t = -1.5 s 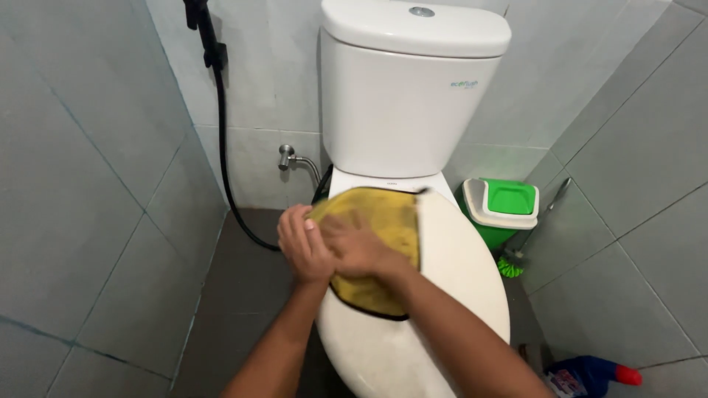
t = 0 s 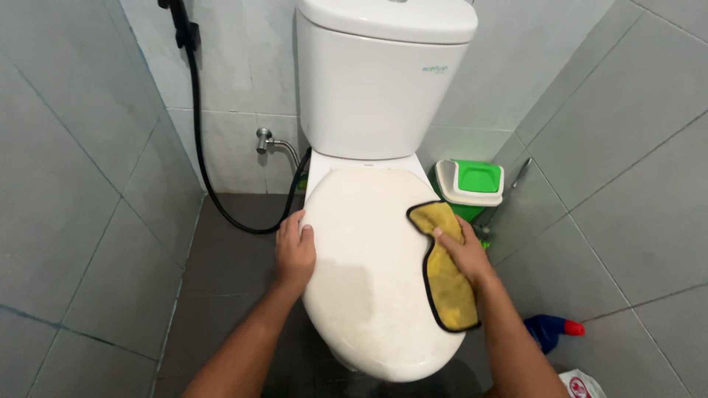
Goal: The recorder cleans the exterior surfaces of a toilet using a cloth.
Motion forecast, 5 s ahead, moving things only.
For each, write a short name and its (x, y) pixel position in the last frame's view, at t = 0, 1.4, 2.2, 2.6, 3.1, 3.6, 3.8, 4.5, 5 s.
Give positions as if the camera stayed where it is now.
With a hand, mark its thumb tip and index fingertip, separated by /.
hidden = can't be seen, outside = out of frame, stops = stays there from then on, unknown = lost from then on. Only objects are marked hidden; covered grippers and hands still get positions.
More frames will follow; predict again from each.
yellow and dark gray cloth: (446, 268) (414, 207) (423, 233) (430, 243) (428, 240) (429, 244) (428, 242) (414, 224) (400, 203)
left hand: (307, 225)/(303, 210) (311, 230)/(301, 215) (310, 225)/(301, 211) (311, 227)/(302, 213) (313, 225)/(304, 211) (316, 229)/(307, 224) (313, 226)/(305, 222) (316, 225)/(305, 215) (310, 225)/(303, 215)
right hand: (436, 232)/(450, 212) (404, 168)/(415, 175) (409, 207)/(431, 187) (410, 234)/(425, 198) (408, 237)/(418, 199) (408, 241)/(420, 204) (406, 239)/(418, 202) (395, 214)/(400, 182) (376, 169)/(387, 162)

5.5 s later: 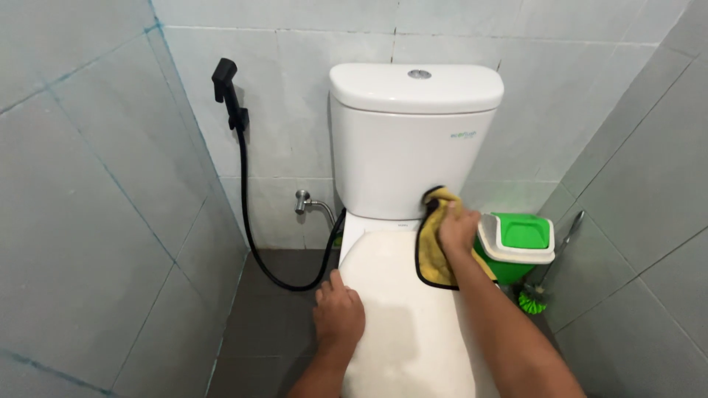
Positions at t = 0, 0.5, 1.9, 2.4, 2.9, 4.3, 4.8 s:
yellow and dark gray cloth: (442, 241) (498, 149) (396, 95) (460, 125) outside outside (524, 16)
right hand: (445, 204)/(450, 212) (526, 141)/(503, 126) (384, 101)/(381, 80) (509, 99)/(473, 109) outside outside (617, 22)/(586, 23)

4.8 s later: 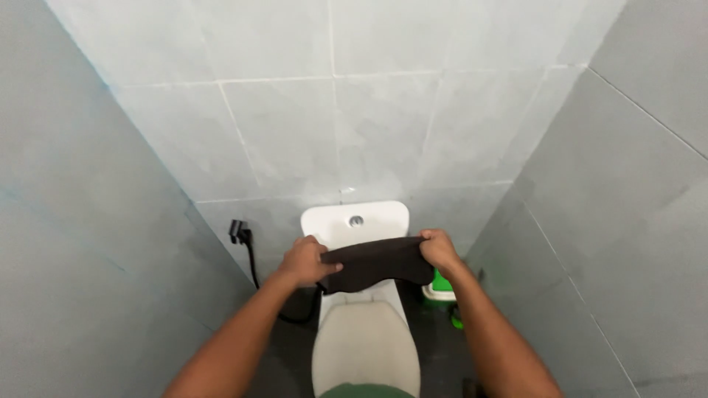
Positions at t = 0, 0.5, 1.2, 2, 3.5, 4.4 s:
yellow and dark gray cloth: (376, 263) (387, 282) (390, 209) (390, 194) (387, 217) (393, 208)
left hand: (335, 268)/(323, 261) (356, 283)/(353, 273) (318, 266)/(323, 260) (315, 271)/(319, 266) (348, 254)/(324, 219) (344, 251)/(321, 217)
right hand: (427, 246)/(417, 241) (425, 275)/(418, 264) (390, 214)/(395, 180) (379, 188)/(394, 176) (371, 235)/(377, 209) (371, 214)/(387, 197)

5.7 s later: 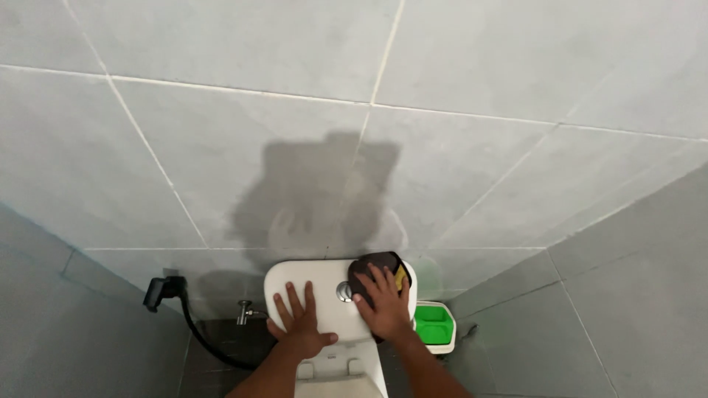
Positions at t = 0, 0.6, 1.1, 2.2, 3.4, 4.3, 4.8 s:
yellow and dark gray cloth: (379, 282) (362, 275) (389, 275) (403, 313) (397, 301) (381, 317) (381, 315)
right hand: (356, 299)/(360, 274) (340, 285)/(343, 261) (372, 290)/(374, 266) (381, 309)/(412, 296) (368, 314)/(387, 286) (358, 335)/(363, 309) (350, 331)/(364, 299)

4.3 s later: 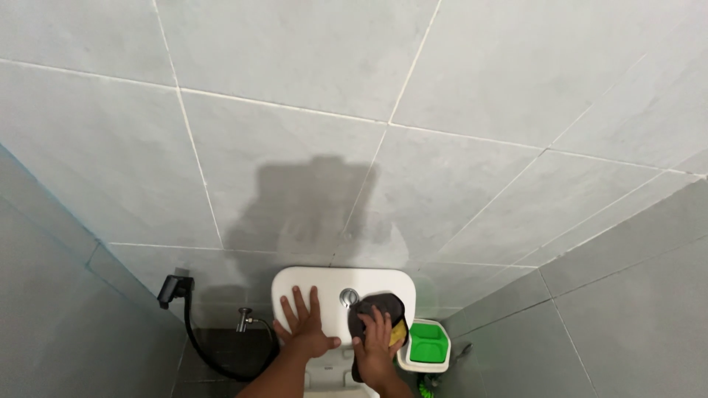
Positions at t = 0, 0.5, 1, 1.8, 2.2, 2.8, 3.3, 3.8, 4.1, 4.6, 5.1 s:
yellow and dark gray cloth: (378, 324) (378, 322) (381, 316) (378, 316) (368, 316) (375, 333) (384, 319) (372, 318) (373, 324) (391, 304) (364, 306)
left hand: (340, 345)/(311, 288) (341, 343)/(312, 287) (340, 341)/(310, 286) (289, 284)/(264, 278) stops
right hand: (355, 340)/(361, 315) (348, 335)/(363, 306) (347, 324)/(367, 295) (341, 325)/(373, 292) (356, 342)/(357, 326) (382, 351)/(373, 341) (368, 313)/(380, 296) (351, 326)/(346, 301) (353, 336)/(351, 308) (377, 299)/(393, 279) (336, 298)/(338, 286)

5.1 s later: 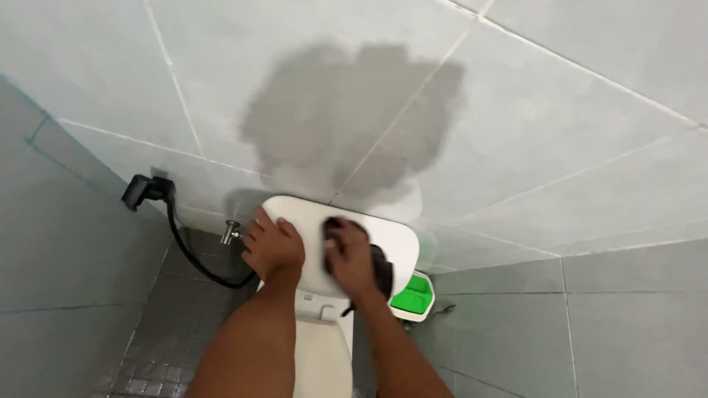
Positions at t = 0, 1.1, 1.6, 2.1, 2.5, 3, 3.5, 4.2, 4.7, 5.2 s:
yellow and dark gray cloth: (358, 259) (411, 282) (391, 277) (397, 275) (401, 271) (405, 272) (339, 236) (406, 277) (406, 270) (408, 267)
right hand: (330, 245)/(334, 232) (423, 240)/(422, 242) (376, 265)/(401, 255) (390, 261)/(414, 258) (390, 260)/(418, 255) (390, 249)/(409, 239) (299, 231)/(297, 210) (397, 268)/(410, 257) (398, 266)/(412, 258) (400, 261)/(414, 251)

